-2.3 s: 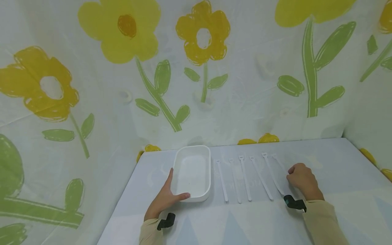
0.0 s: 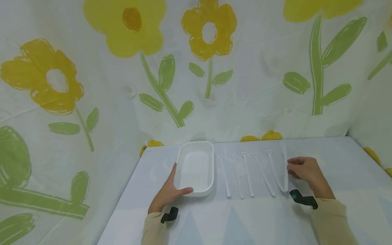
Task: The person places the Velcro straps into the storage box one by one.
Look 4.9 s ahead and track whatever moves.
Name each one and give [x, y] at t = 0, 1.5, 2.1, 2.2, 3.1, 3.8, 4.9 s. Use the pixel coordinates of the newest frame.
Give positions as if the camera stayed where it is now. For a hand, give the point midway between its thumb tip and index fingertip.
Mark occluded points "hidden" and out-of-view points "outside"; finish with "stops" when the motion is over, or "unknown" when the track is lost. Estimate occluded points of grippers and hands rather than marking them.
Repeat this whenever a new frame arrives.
white Velcro strap: [286, 168] [244, 158] [235, 157] [233, 156] [215, 158] [203, 159] [191, 163]
right hand: [289, 165] [244, 153] [235, 152] [233, 152] [215, 154] [204, 156] [191, 161]

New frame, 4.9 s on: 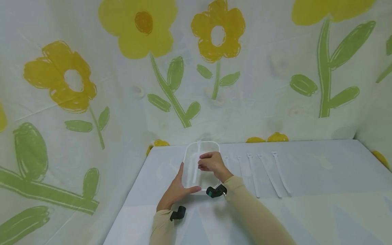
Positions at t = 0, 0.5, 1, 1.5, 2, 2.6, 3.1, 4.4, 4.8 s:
right hand: [197, 161] [196, 164] [194, 165] [194, 167] [194, 168] [194, 168] [194, 169] [207, 150] [224, 145]

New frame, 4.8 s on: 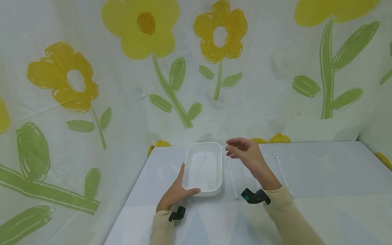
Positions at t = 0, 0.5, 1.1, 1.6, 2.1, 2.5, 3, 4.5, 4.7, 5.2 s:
right hand: [226, 146] [252, 143] [277, 140] [284, 144] [284, 152] [283, 159] [282, 165] [283, 172] stops

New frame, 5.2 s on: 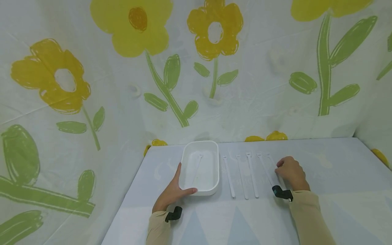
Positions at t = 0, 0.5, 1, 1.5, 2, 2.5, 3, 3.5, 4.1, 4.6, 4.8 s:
white Velcro strap: [277, 172] [278, 172] [278, 171] [278, 170] [275, 167] [273, 166] [271, 165] [271, 165] [270, 164] [268, 162] [266, 162]
right hand: [279, 170] [281, 168] [281, 168] [280, 167] [277, 164] [275, 163] [273, 162] [272, 161] [271, 160] [270, 158] [267, 157]

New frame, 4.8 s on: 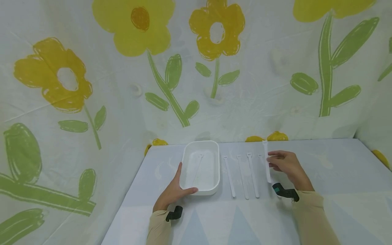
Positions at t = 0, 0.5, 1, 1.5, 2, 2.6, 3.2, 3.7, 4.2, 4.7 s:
white Velcro strap: [267, 162] [259, 161] [248, 160] [239, 158] [231, 157] [220, 157] [211, 155] [205, 156] [201, 155] [201, 157]
right hand: [268, 157] [259, 156] [247, 154] [238, 151] [231, 151] [219, 152] [211, 150] [205, 152] [201, 152] [201, 153]

